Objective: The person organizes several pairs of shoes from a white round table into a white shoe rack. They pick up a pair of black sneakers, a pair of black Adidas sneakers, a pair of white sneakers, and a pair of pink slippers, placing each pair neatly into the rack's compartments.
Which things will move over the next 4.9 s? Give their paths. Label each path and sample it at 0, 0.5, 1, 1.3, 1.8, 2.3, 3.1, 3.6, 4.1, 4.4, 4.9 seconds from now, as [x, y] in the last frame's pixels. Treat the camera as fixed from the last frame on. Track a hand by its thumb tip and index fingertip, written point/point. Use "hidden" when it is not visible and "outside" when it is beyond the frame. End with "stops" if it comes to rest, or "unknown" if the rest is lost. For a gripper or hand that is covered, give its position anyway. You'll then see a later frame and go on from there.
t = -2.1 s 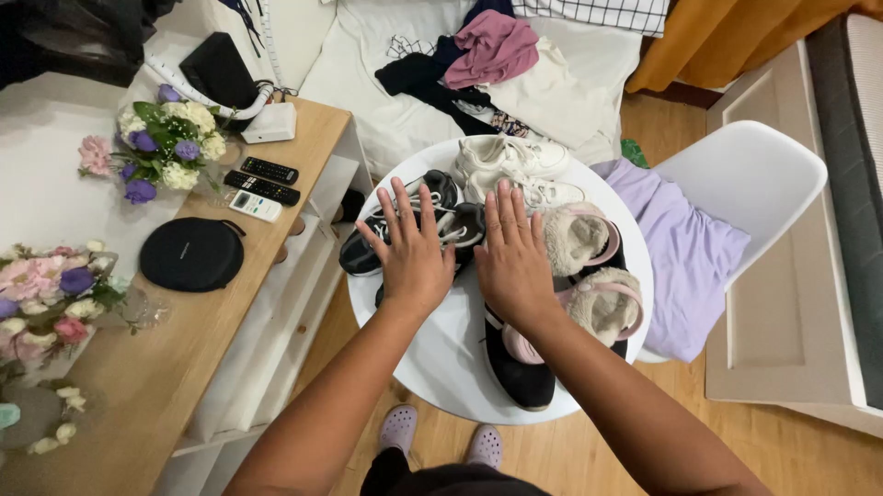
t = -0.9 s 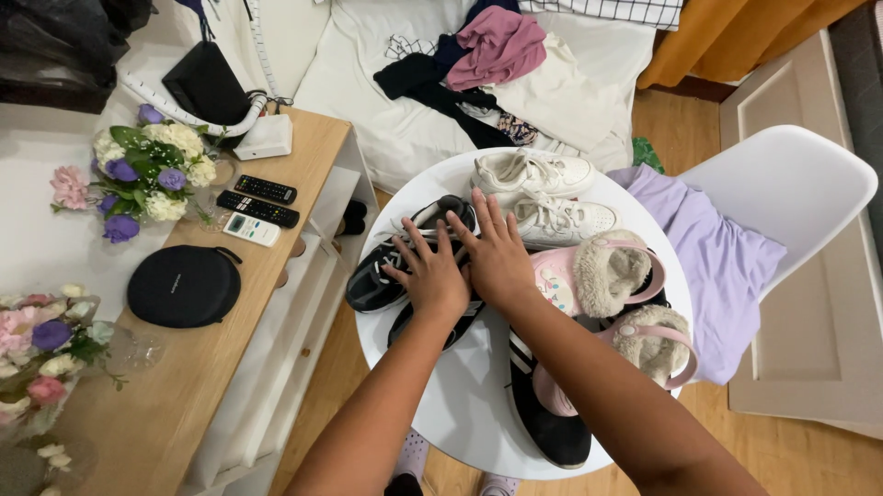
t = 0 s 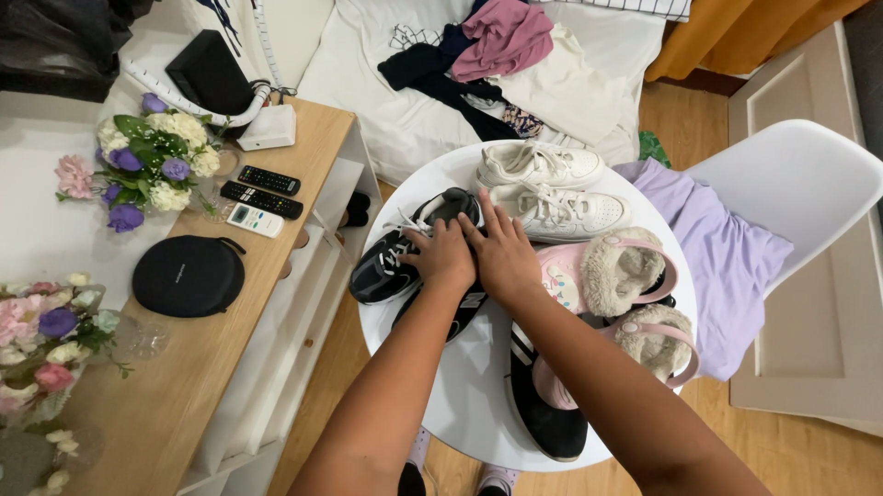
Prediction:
black sneaker with white laces: [406, 248] [405, 245] [417, 227] [449, 236] [481, 253] [491, 264] [496, 314] [496, 373] [448, 441] outside outside
black sneaker with white laces: [441, 303] [417, 307] [392, 327] [410, 361] [443, 354] [446, 338] [466, 479] outside outside hidden hidden
left hand: [465, 240]/[454, 225] [454, 237]/[450, 227] [461, 254]/[468, 238] [450, 258]/[474, 250] [448, 278]/[443, 262] [481, 351]/[476, 333] [436, 369]/[444, 345] [423, 407]/[429, 373] [398, 449]/[404, 417] [356, 495]/[360, 464] outside
right hand: [478, 251]/[460, 214] [472, 253]/[457, 217] [457, 280]/[465, 226] [484, 296]/[480, 248] [509, 303]/[504, 289] [507, 302]/[503, 294] [494, 355]/[497, 314] [496, 395]/[497, 359] [466, 430]/[471, 402] [421, 470]/[424, 437] outside/[414, 473]

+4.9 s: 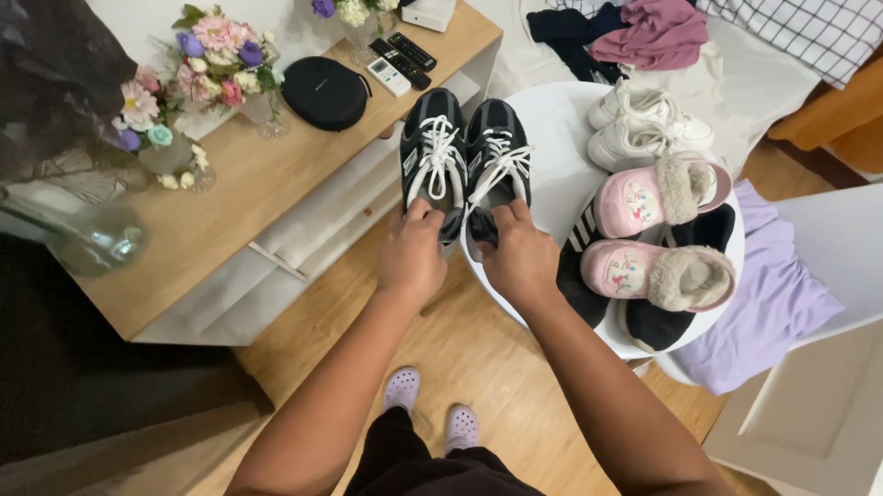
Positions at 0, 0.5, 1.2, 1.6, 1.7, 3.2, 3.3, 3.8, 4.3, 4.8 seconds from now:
black sneaker with white laces: [495, 167] [495, 193] [368, 228] [291, 256] [275, 260] [247, 300] [247, 304] [259, 307] [262, 295] [273, 283]
black sneaker with white laces: [433, 161] [428, 201] [298, 252] [220, 282] [206, 287] [208, 333] [209, 340] [225, 336] [233, 321] [243, 305]
left hand: [432, 248]/[439, 222] [443, 285]/[444, 258] [348, 341]/[338, 317] [283, 366]/[268, 344] [268, 368]/[253, 348] [270, 381]/[253, 372] [270, 383]/[253, 375] [275, 372]/[261, 362] [278, 350]/[265, 341] [274, 330]/[265, 319]
right hand: [484, 247]/[495, 219] [495, 275]/[501, 247] [391, 315]/[392, 287] [323, 339]/[322, 310] [307, 342]/[305, 315] [289, 353]/[284, 340] [290, 356]/[284, 343] [293, 347]/[288, 335] [297, 328]/[289, 317] [301, 307]/[292, 298]

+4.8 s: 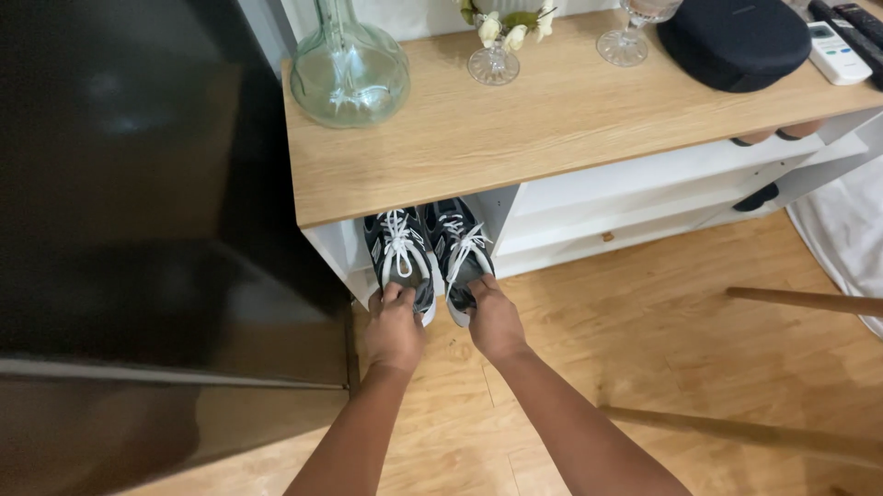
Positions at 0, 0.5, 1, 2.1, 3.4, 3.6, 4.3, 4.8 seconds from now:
black sneaker with white laces: [461, 251] [459, 232] [457, 229] [458, 215] [458, 211] [455, 197] stops
black sneaker with white laces: [400, 256] [406, 241] [410, 239] [413, 223] [413, 223] [402, 206] stops
left hand: [418, 317]/[414, 294] [420, 295]/[417, 269] [421, 289]/[410, 258] [440, 293]/[427, 244] [440, 282]/[418, 238] [452, 266]/[427, 227] [516, 287]/[497, 239] [646, 314]/[623, 235]
right hand: [475, 310]/[469, 288] [469, 274]/[459, 255] [466, 291]/[462, 243] [459, 287]/[460, 233] [462, 268]/[458, 222] [466, 263]/[462, 218] [529, 303]/[536, 250] [660, 363]/[691, 283]

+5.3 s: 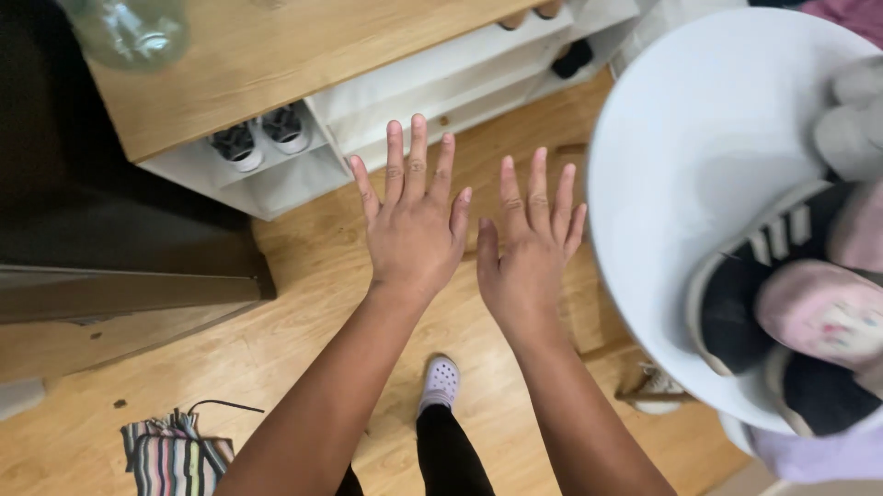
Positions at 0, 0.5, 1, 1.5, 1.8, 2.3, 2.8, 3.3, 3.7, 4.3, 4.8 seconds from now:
pink fur-lined clog: [861, 227] [861, 227] [861, 227] [861, 227] [861, 227] [861, 227] [861, 227] [873, 225] [853, 105] [731, 133] [712, 142]
pink fur-lined clog: [825, 314] [825, 314] [825, 314] [825, 314] [825, 314] [825, 314] [825, 314] [842, 296] [789, 165] [686, 77] [664, 102]
left hand: [466, 194]/[447, 136] [614, 196]/[608, 129] [690, 179]/[711, 106] [733, 184]/[778, 108] [779, 201]/[831, 127] [868, 266]/outside [862, 280]/outside [816, 250]/[844, 182] [779, 100]/[787, 50] [674, 117]/[690, 26] [612, 132]/[674, 71]
right hand: [486, 224]/[506, 161] [605, 229]/[657, 163] [663, 221]/[736, 158] [706, 230]/[797, 177] [760, 255]/[858, 202] outside [839, 345]/outside [854, 290]/[872, 248] [790, 170]/[840, 154] [677, 129]/[716, 142] [672, 137]/[709, 143]

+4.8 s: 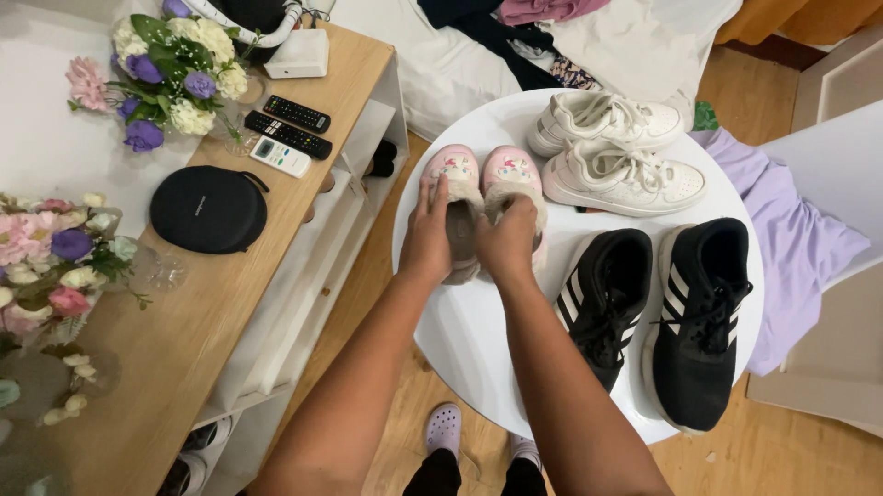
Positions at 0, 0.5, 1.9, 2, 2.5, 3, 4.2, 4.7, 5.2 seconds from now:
pink fur-lined clog: [512, 200] [510, 178] stops
black three-stripe Adidas sneaker: [602, 306] [602, 306] [602, 306] [669, 340] [730, 339] [790, 353] [725, 280] [711, 289] [776, 346]
black three-stripe Adidas sneaker: [700, 321] [700, 321] [700, 321] [710, 320] [675, 364] [670, 356] [551, 265] [534, 257] [535, 254]
left hand: [439, 244]/[442, 174] [481, 215]/[474, 158] [602, 291]/[601, 270] [600, 294]/[605, 270] [649, 288]/[650, 274] [667, 293]/[678, 275] [606, 327]/[582, 313] [568, 342]/[569, 338] [548, 353]/[565, 345]
right hand: [482, 218]/[511, 198] [506, 226]/[527, 171] [658, 265]/[651, 222] [668, 276]/[661, 211] [655, 296]/[649, 260] [657, 281]/[664, 278] [625, 294]/[607, 267] [644, 330]/[619, 307] [620, 332]/[607, 316]

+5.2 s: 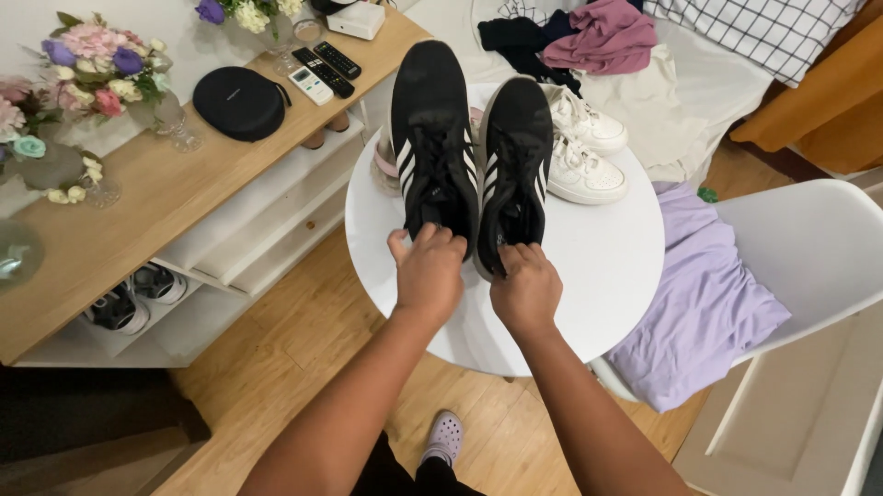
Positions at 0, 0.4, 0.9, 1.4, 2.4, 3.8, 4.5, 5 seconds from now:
black three-stripe Adidas sneaker: [515, 172] [494, 165] [495, 166] [473, 150] [362, 174] [171, 236] [197, 253] [213, 257]
black three-stripe Adidas sneaker: [435, 149] [424, 164] [420, 164] [400, 147] [287, 184] [114, 259] [148, 288] [166, 293]
left hand: [443, 264]/[458, 262] [427, 262]/[436, 261] [436, 262]/[443, 242] [414, 249]/[424, 232] [328, 282]/[338, 263] [184, 347]/[170, 324] [214, 358]/[201, 337] [226, 350]/[213, 332]
right hand: [507, 271]/[499, 253] [487, 257]/[477, 250] [485, 259]/[480, 246] [464, 249]/[457, 230] [381, 275]/[365, 253] [212, 334]/[188, 317] [252, 336]/[226, 319] [261, 325]/[242, 312]

